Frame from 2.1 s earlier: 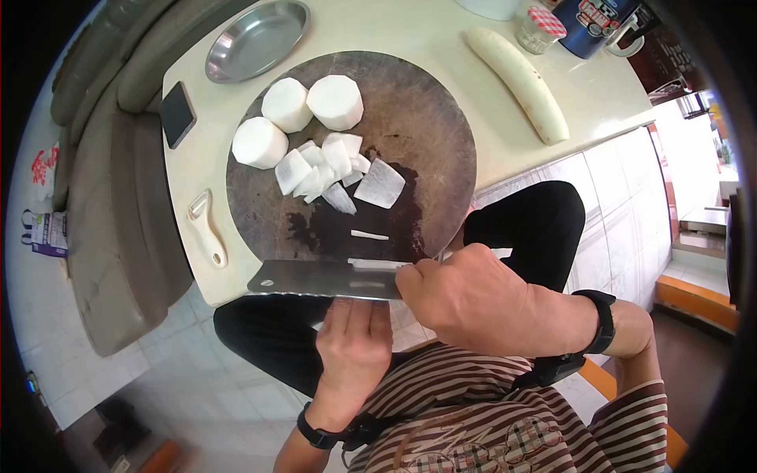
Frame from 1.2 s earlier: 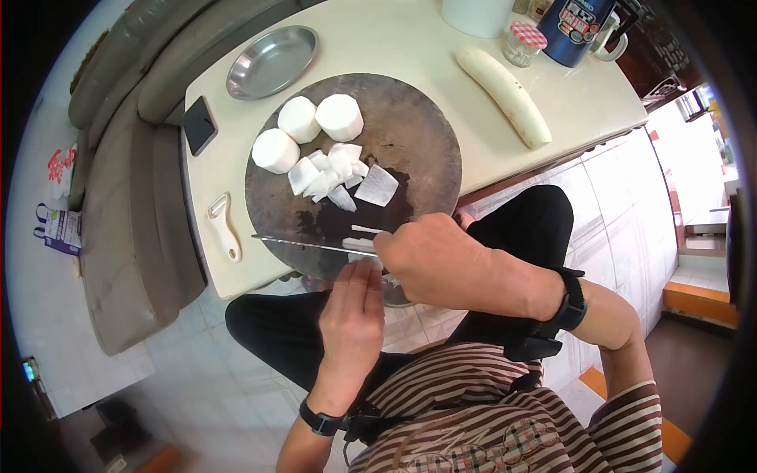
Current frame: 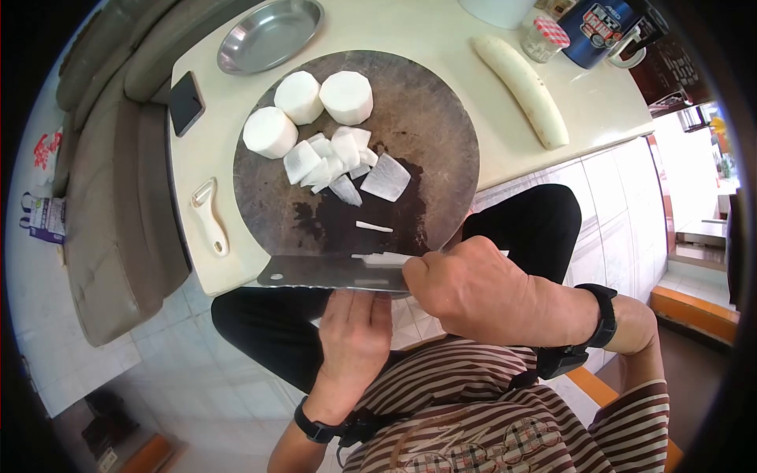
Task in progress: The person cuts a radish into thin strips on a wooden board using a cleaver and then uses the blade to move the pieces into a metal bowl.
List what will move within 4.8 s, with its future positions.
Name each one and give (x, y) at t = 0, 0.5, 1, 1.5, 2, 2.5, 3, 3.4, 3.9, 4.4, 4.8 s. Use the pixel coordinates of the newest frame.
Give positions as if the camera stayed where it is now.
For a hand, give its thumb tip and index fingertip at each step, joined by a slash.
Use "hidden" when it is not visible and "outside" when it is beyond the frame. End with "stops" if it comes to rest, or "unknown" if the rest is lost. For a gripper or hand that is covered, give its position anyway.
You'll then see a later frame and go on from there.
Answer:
steel cleaver: (343, 272) (330, 258) (343, 279) (337, 280) (332, 269) (342, 282) (333, 266) (339, 281) (329, 254) (341, 269) (336, 251)
right hand: (442, 292)/(438, 286) (424, 282)/(422, 272) (431, 298)/(432, 289) (431, 300)/(433, 291) (422, 291)/(418, 282) (437, 302)/(432, 293) (427, 289)/(428, 282) (432, 300)/(431, 294) (426, 284)/(425, 276) (436, 286)/(433, 279) (425, 274)/(425, 265)

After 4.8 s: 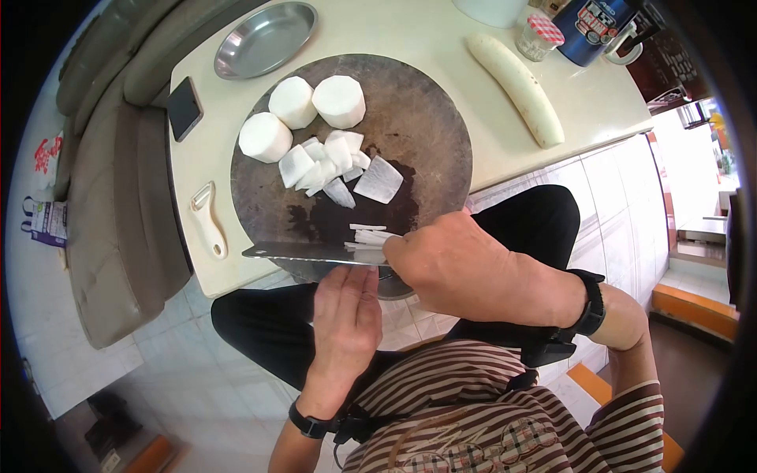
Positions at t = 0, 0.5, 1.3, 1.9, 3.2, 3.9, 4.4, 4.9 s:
steel cleaver: (329, 253) (335, 270) (334, 270) (322, 257) (329, 270) (309, 260) (348, 191) (367, 190)
left hand: (368, 294)/(371, 273) (368, 294)/(366, 285) (367, 295)/(368, 283) (364, 297)/(368, 278) (360, 299)/(368, 280) (365, 301)/(370, 278) (332, 270)/(340, 241) (336, 266)/(337, 243)
right hand: (417, 275)/(416, 266) (430, 283)/(429, 276) (433, 280)/(432, 275) (413, 279)/(413, 273) (425, 275)/(426, 269) (386, 281)/(383, 272) (402, 258)/(416, 276) (417, 250)/(427, 266)

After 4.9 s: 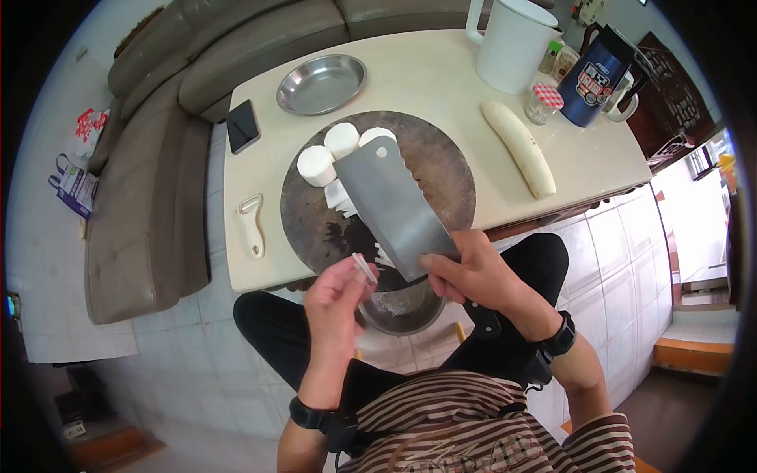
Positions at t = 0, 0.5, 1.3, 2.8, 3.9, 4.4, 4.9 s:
steel cleaver: (394, 210) (410, 274) (424, 273) (413, 286) (401, 277) (427, 282) (423, 273)
bunch of thin radish strips: (383, 254) (383, 254) (383, 254) (383, 254) (383, 254) (383, 254) (399, 235)
left hand: (360, 271)/(363, 255) (330, 256)/(320, 241) (366, 279)/(362, 268) (376, 308)/(375, 293) (375, 310)/(374, 289) (385, 298)/(376, 269) (390, 304)/(381, 273)
right hand: (425, 259)/(432, 274) (472, 308)/(484, 305) (492, 293)/(499, 288) (491, 291)/(491, 285) (484, 299)/(481, 287) (503, 303)/(508, 297) (498, 298)/(504, 292)

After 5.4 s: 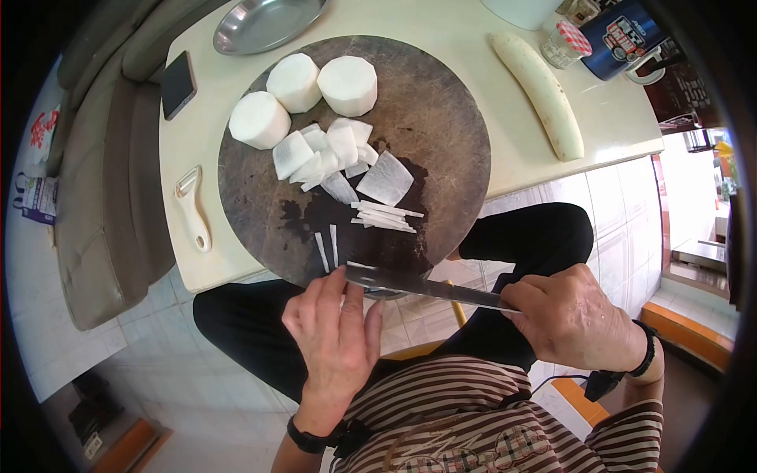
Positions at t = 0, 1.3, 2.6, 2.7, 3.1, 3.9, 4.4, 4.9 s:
steel cleaver: (418, 285) (440, 262) (436, 267) (434, 264) (432, 267) (408, 273) (404, 277) (407, 282)
thin radish strip: (334, 244) (334, 244) (339, 241) (348, 244) (360, 258) stops
left hand: (374, 308)/(355, 281) (348, 295)/(348, 264) (329, 264)/(330, 246) (332, 266)/(336, 249) (338, 284)/(357, 257) (338, 304)/(356, 266) (339, 302)/(356, 269) (328, 299)/(348, 273)
right hand: (518, 311)/(527, 309) (521, 316)/(540, 316) (521, 319)/(530, 311) (522, 318)/(531, 310) (520, 317)/(533, 310) (497, 313)/(499, 300) (505, 318)/(508, 307) (509, 327)/(510, 317)

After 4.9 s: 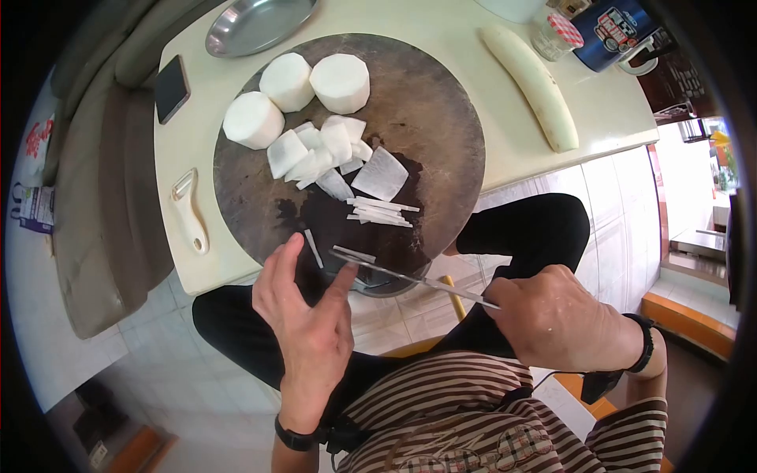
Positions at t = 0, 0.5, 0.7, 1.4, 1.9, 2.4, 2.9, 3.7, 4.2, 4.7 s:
steel cleaver: (405, 277) (403, 280) (401, 288) (422, 261) (381, 262) (381, 269) (379, 268) (336, 263) (454, 189) (520, 171)
thin radish strip: (313, 248) (311, 247) (310, 236) (349, 254) (345, 253) (342, 252) (342, 252) (342, 252) (346, 252) (373, 277)
left hand: (327, 296)/(345, 270) (305, 260)/(301, 244) (302, 251)/(299, 237) (327, 270)/(335, 259) (328, 292)/(337, 259) (327, 292)/(336, 264) (329, 291)/(329, 273) (326, 294)/(328, 271) (346, 294)/(340, 249) (362, 291)/(369, 275)
right hand: (509, 319)/(509, 309) (514, 320)/(511, 307) (512, 319)/(512, 309) (521, 303)/(528, 297) (490, 291)/(495, 284) (490, 298)/(494, 289) (497, 302)/(492, 285) (451, 290)/(443, 279) (512, 267)/(525, 274) (542, 237)/(544, 255)

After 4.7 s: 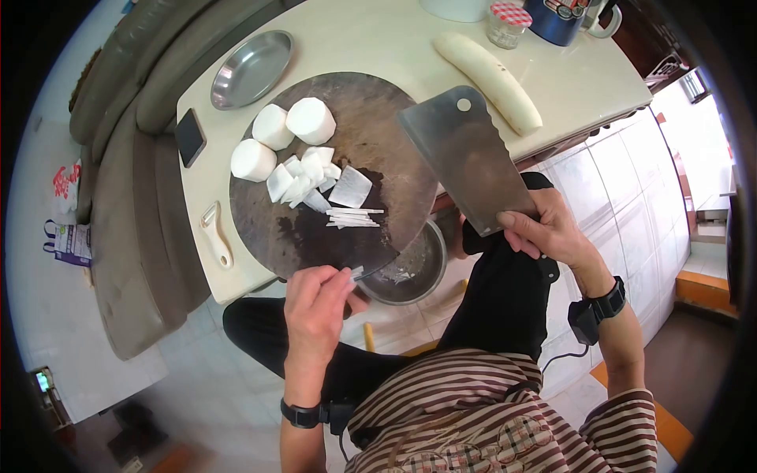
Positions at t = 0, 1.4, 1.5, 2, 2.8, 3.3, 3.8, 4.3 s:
steel cleaver: (468, 160) (484, 164) (483, 165) (484, 165) (387, 263) (391, 247) (392, 273) (391, 278)
left hand: (347, 285)/(346, 269) (360, 274)/(367, 256) (341, 258)/(348, 236) (344, 252)/(350, 236) (352, 292)/(345, 265) stops
right hand: (502, 216)/(511, 235) (516, 223)/(523, 241) (516, 223)/(523, 241) (515, 221)/(521, 237) (466, 300)/(473, 295) (470, 288)/(480, 283) (463, 332)/(463, 319) (455, 337)/(458, 325)

